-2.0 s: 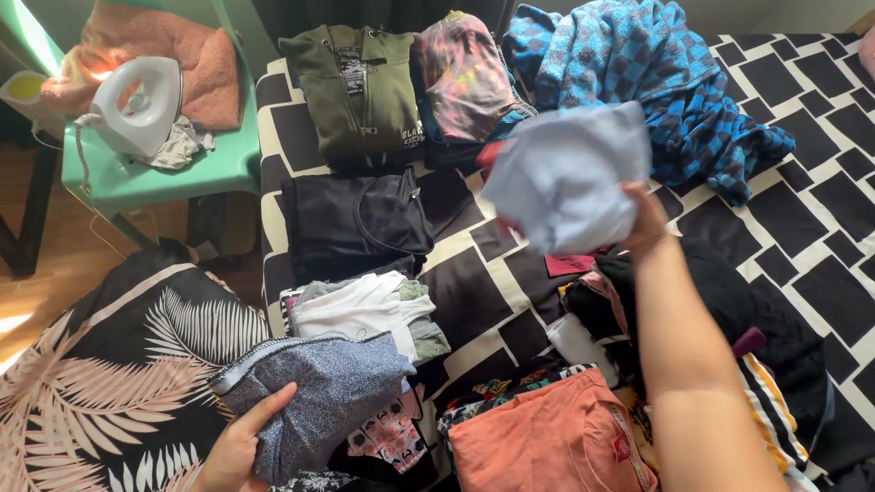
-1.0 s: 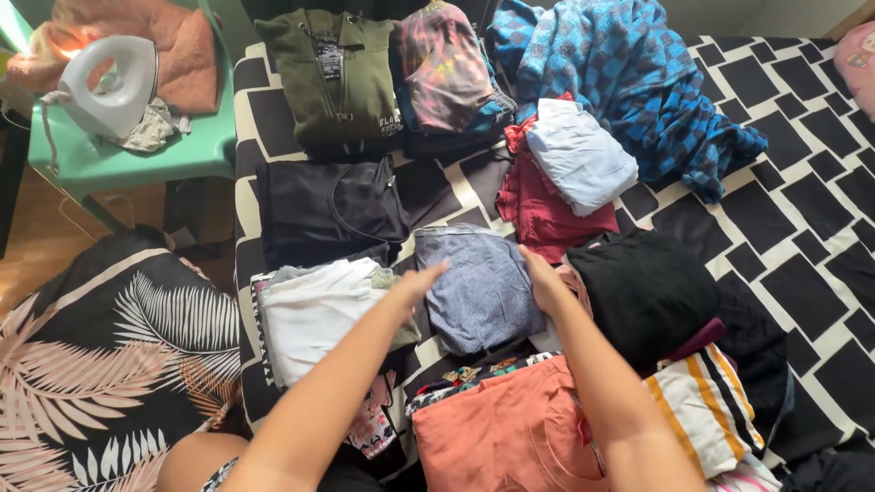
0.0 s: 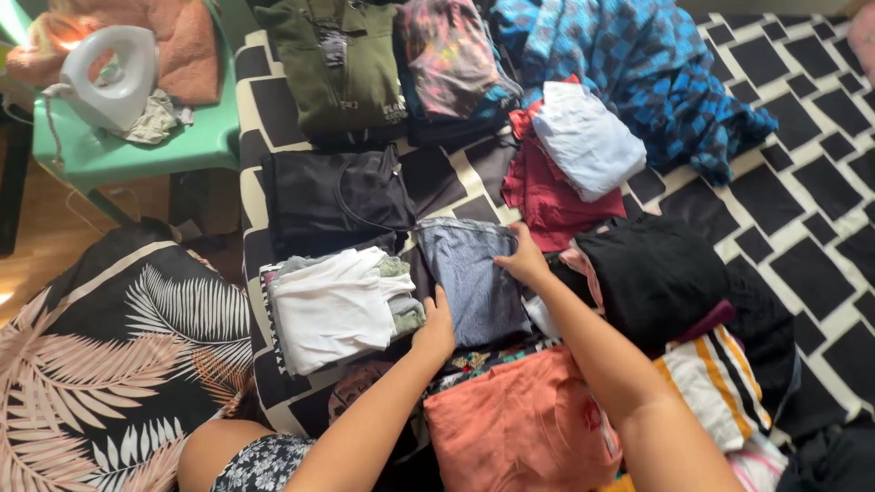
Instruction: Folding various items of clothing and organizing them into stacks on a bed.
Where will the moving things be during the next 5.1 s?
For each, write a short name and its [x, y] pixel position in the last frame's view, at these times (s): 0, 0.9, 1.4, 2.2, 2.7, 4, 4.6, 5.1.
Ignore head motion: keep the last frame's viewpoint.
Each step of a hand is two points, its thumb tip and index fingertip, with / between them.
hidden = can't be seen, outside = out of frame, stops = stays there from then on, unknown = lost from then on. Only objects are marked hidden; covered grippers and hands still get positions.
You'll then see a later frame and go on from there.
white, yellow and black striped top: [714, 388] [714, 431] [803, 463] outside [258, 489] outside outside outside
left hand: [448, 337]/[435, 288] [567, 398]/[563, 366] [563, 403]/[608, 428] [378, 398]/[426, 392] [294, 482]/[341, 454] outside/[260, 463] outside/[261, 482] outside/[249, 478]
right hand: [494, 259]/[507, 230] [719, 408]/[731, 391] [740, 424]/[794, 368] outside/[415, 482] outside outside outside/[261, 459] [297, 480]/[324, 396]

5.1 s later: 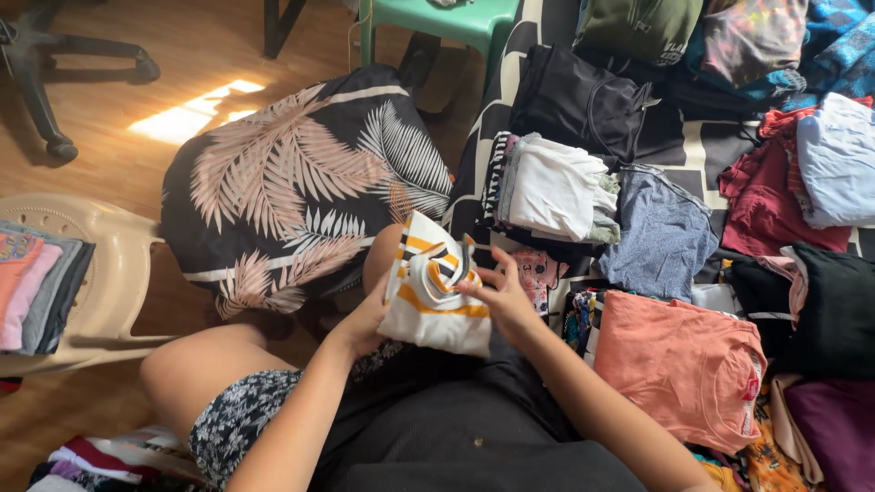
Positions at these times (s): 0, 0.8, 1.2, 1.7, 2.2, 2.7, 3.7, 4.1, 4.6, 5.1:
blue-grey heathered garment: [659, 235] [659, 235] [659, 235] [659, 235] [677, 264] [633, 254] [751, 217] [649, 222] [651, 220] [650, 232]
white, yellow and black striped top: [436, 290] [439, 303] [435, 303] [545, 264] [650, 207] [606, 179] [661, 213] hidden hidden hidden
left hand: [414, 315]/[416, 279] [400, 302]/[397, 261] [410, 293]/[386, 284] [507, 258]/[530, 266] [614, 203]/[617, 211] [582, 180]/[596, 188] [646, 233]/[625, 215] [629, 240]/[618, 240] [631, 255]/[609, 243] [633, 267]/[604, 265]
right hand: [463, 293]/[489, 254] [456, 336]/[473, 283] [469, 294]/[495, 282] [574, 256]/[557, 248] [691, 216]/[694, 226] [646, 236]/[642, 235] [803, 200]/[802, 185] [675, 227]/[703, 215] [690, 225]/[720, 212] [696, 265]/[721, 246]

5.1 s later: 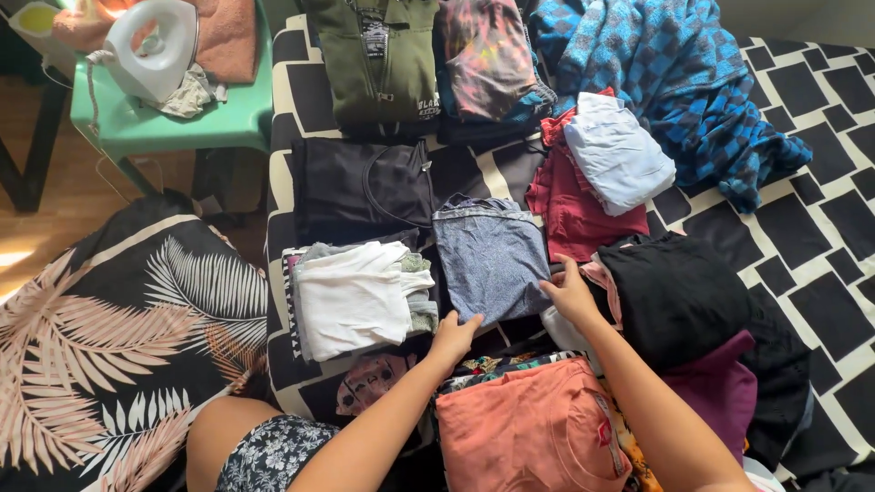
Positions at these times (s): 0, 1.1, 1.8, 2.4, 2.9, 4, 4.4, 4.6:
blue-grey heathered garment: [492, 261] [489, 257] [479, 262] [473, 266] [477, 263] [481, 284] [475, 262] [473, 267]
left hand: [481, 315]/[460, 314] [485, 334]/[483, 297] [495, 316]/[489, 296] [466, 281]/[447, 267] [480, 314]/[464, 307] [500, 333]/[503, 336] [450, 236]/[450, 244] [450, 260]/[440, 255]
right hand: [539, 283]/[554, 255] [531, 302]/[535, 294] [515, 263]/[515, 261] [520, 239]/[485, 257] [507, 295]/[510, 256] [557, 351]/[532, 336] [497, 221]/[495, 211] [480, 239]/[488, 211]

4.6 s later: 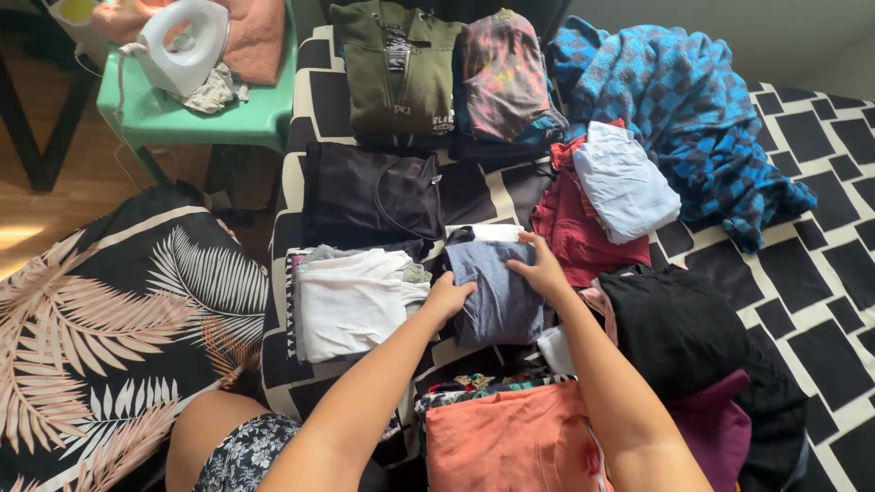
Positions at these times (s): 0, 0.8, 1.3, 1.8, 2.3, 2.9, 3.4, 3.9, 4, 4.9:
blue-grey heathered garment: [495, 290] [492, 279] [492, 267] [493, 255] [492, 265] stops
plum purple folded garment: [714, 426] [714, 426] [714, 426] [714, 426] [714, 426] [714, 426] [720, 437] [706, 455] [698, 445] [698, 476]
pale peach camisole: hidden hidden hidden hidden hidden [654, 450] [660, 469] [633, 451] [634, 448] [626, 460]
left hand: [474, 281]/[463, 274] [481, 260]/[468, 256] [478, 270]/[432, 248] [476, 308]/[480, 258] [481, 327]/[495, 311] [550, 411]/[576, 397] outside/[541, 483] outside outside outside/[488, 485]
right hand: [506, 263]/[517, 234] [512, 259]/[531, 270] [512, 260]/[545, 240] [486, 308]/[503, 258] [495, 259]/[521, 230] [685, 475]/[709, 443] [684, 469]/[695, 456] [638, 472]/[670, 444] [643, 479]/[666, 435] [635, 470]/[657, 460]

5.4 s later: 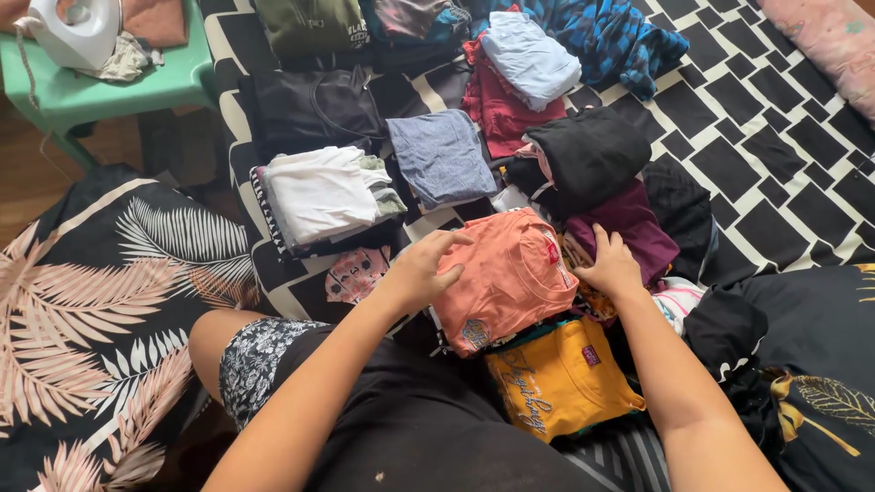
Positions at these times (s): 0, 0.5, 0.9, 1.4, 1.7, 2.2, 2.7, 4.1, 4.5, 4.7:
plum purple folded garment: [629, 228] [624, 222] [623, 226] [575, 184] [428, 227] [429, 141] [427, 150] stops
pale peach camisole: [577, 251] [586, 249] [573, 250] [543, 216] [410, 314] [343, 286] [364, 270] [334, 215] [335, 216] [329, 208]
left hand: [461, 271]/[468, 242] [474, 273]/[479, 247] [468, 275]/[474, 246] [455, 205]/[510, 225] [371, 220]/[436, 227] [292, 280]/[342, 257] [319, 258]/[332, 241] [273, 259]/[278, 251] [277, 271]/[288, 254] [255, 250]/[271, 238]
right hand: [575, 269]/[596, 222] [592, 249]/[606, 220] [576, 257]/[597, 221] [570, 235]/[570, 200] [447, 310]/[411, 253] [466, 107]/[458, 99] [378, 239]/[347, 255] [372, 177]/[363, 136] [339, 142]/[342, 138] [316, 133]/[322, 130]

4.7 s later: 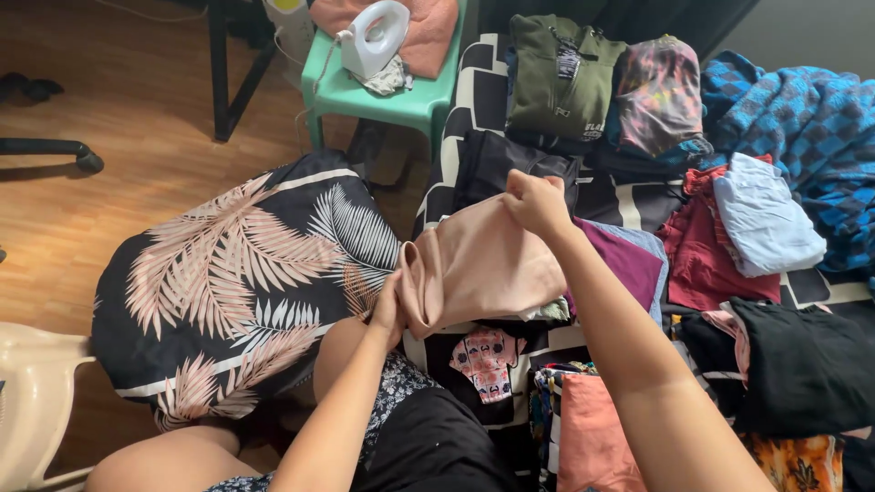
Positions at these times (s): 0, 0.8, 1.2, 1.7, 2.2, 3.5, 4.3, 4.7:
pale peach camisole: [479, 265] [485, 261] [479, 265] [479, 267] [501, 262] [492, 260] [487, 387] [450, 345]
left hand: [400, 271]/[414, 262] [429, 300]/[410, 259] [388, 268]/[417, 256] [414, 262]/[440, 259] [478, 295]/[466, 251] [484, 249]/[482, 240] [450, 404]/[483, 357] [448, 328]/[455, 326]
right hand: [507, 197]/[513, 197] [420, 272]/[444, 255] [420, 260]/[416, 245] [449, 263]/[454, 235] [442, 264]/[452, 242] [520, 229]/[521, 233] [492, 352]/[483, 338] [537, 425]/[568, 404]

